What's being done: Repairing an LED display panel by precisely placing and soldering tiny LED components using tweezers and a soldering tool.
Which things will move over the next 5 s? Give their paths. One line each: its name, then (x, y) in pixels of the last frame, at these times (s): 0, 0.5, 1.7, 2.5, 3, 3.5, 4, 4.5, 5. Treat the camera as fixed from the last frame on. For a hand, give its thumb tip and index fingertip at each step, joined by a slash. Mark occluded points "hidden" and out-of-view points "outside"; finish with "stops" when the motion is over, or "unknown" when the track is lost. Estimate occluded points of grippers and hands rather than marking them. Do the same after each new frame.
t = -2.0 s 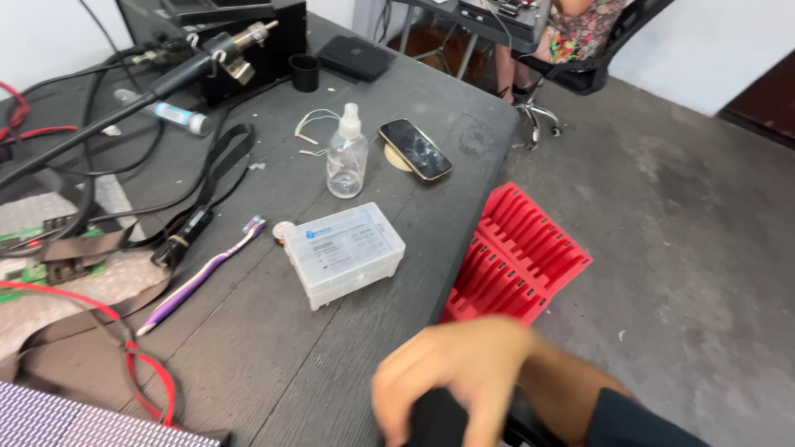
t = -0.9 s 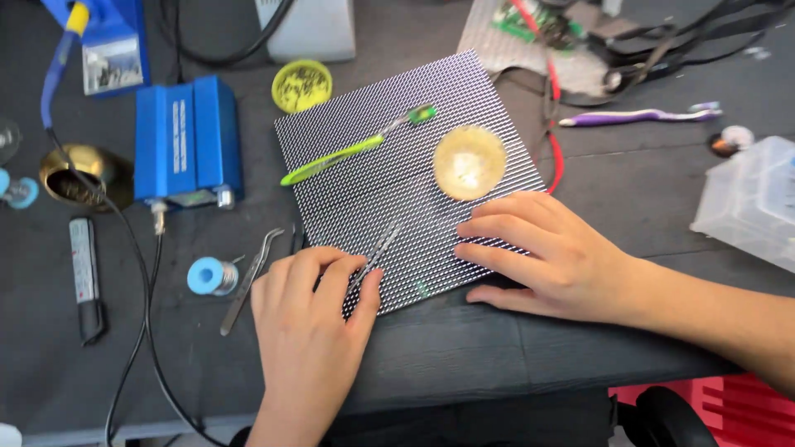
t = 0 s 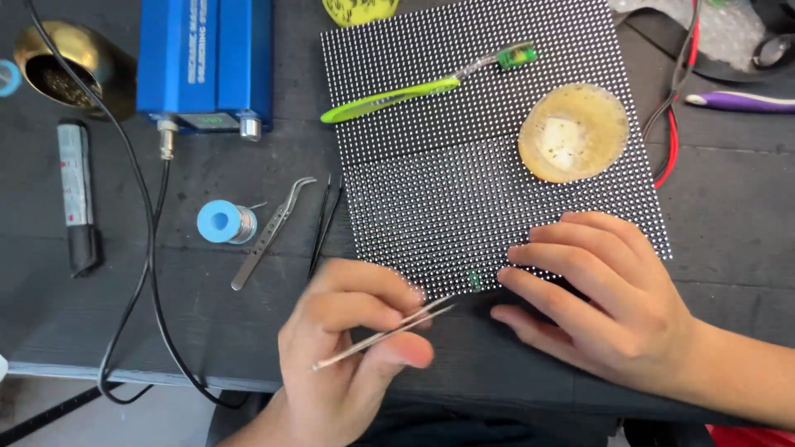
straight silver tweezers: (383, 333) (394, 323) (406, 316) (410, 331) (424, 345) (425, 346) (433, 348) (448, 375) (448, 384)
left hand: (417, 348)/(394, 319) (426, 309)/(437, 298) (428, 302)/(428, 298) (456, 314)/(443, 305) (477, 317)/(459, 317) (461, 321)/(451, 320) (478, 316)/(464, 322) (492, 362)/(494, 351) (493, 366)/(472, 366)
right hand: (494, 308)/(505, 278) (488, 289)/(490, 268) (481, 289)/(483, 273) (628, 319)/(616, 290) (623, 330)/(621, 317) (609, 328)/(613, 311) (655, 314)/(645, 315) (606, 358)/(603, 351) (548, 354)/(563, 345)

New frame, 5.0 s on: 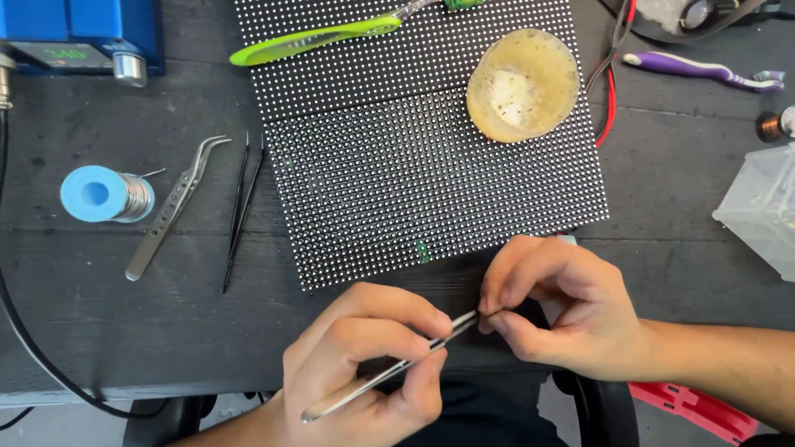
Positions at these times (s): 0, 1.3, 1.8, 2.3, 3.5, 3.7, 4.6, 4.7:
straight silver tweezers: (393, 369) (407, 362) (407, 361) (407, 358) (404, 356) stops
left hand: (442, 346)/(419, 350) (449, 337)/(438, 348) (452, 333)/(436, 348) (457, 327)/(439, 345) (453, 322)/(433, 344) (452, 324)/(434, 342) (451, 324)/(425, 344) (450, 326)/(427, 342)
right hand: (496, 323)/(511, 312) (492, 319)/(511, 257) stops

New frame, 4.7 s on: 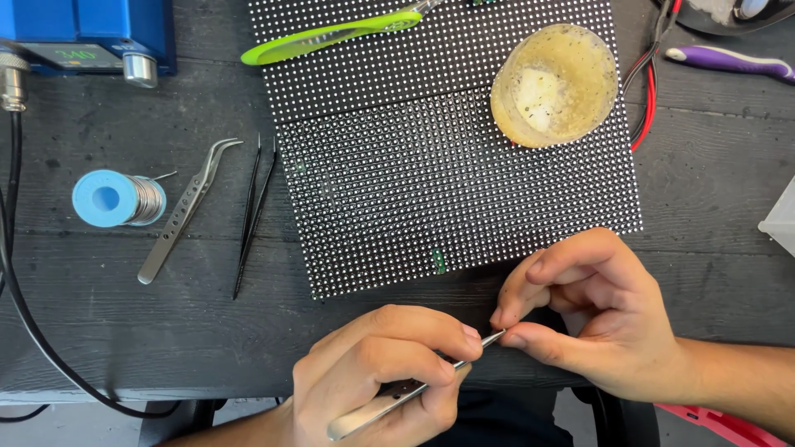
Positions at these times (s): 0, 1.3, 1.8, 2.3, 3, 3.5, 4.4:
left hand: (472, 352)/(447, 372) (468, 356)/(443, 384) (470, 366)/(450, 382) (475, 363)/(449, 384) (471, 363)/(453, 387) (474, 367)/(457, 386) (476, 368)/(459, 388)
right hand: (516, 342)/(543, 279) (522, 337)/(540, 276) (519, 338)/(537, 277) (520, 338)/(537, 277) (523, 344)/(535, 277) (521, 344)/(535, 275) (514, 342)/(514, 335)

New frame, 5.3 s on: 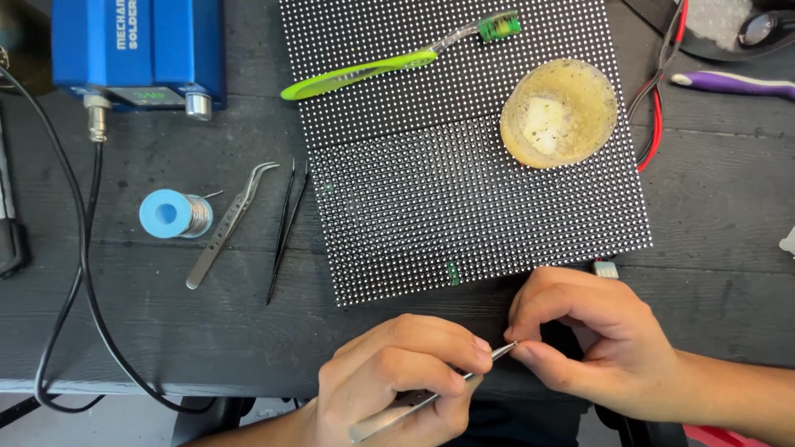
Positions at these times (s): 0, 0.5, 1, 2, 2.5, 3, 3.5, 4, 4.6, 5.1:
right hand: (519, 347)/(516, 345) (522, 348)/(505, 335) (524, 349)/(507, 336) (519, 347)/(515, 338) (518, 349)/(514, 340) (514, 351)/(505, 339) stops

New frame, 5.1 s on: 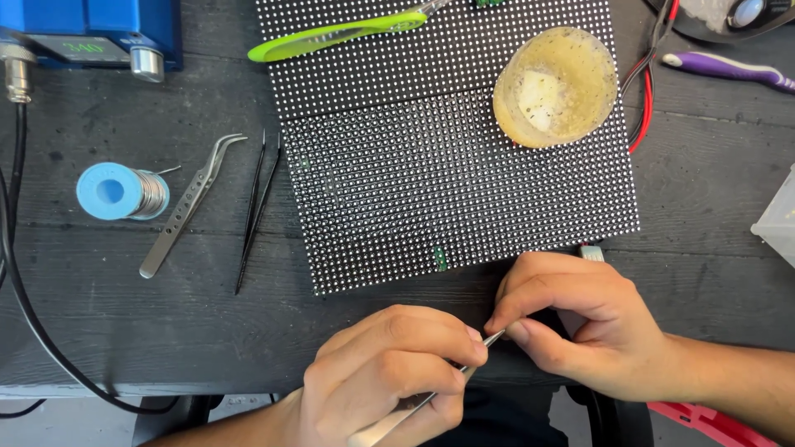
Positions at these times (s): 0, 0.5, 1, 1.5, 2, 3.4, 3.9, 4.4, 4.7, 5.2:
straight silver tweezers: (427, 394) (424, 395) (422, 395) (415, 391) (362, 316) (384, 298) stops
tiny LED chip: (504, 330) (503, 331) (503, 330) (504, 332) (450, 272) (450, 248) stops
left hand: (469, 370)/(456, 381) (469, 365)/(452, 380) (464, 370)/(451, 381) (474, 351)/(444, 384) (410, 300)/(393, 307) (424, 267)/(417, 276) stops
right hand: (511, 325)/(492, 331) (506, 327)/(489, 328) (506, 327)/(489, 328) (527, 332)/(513, 336) (518, 392)/(521, 358) (482, 343)/(491, 307) stops

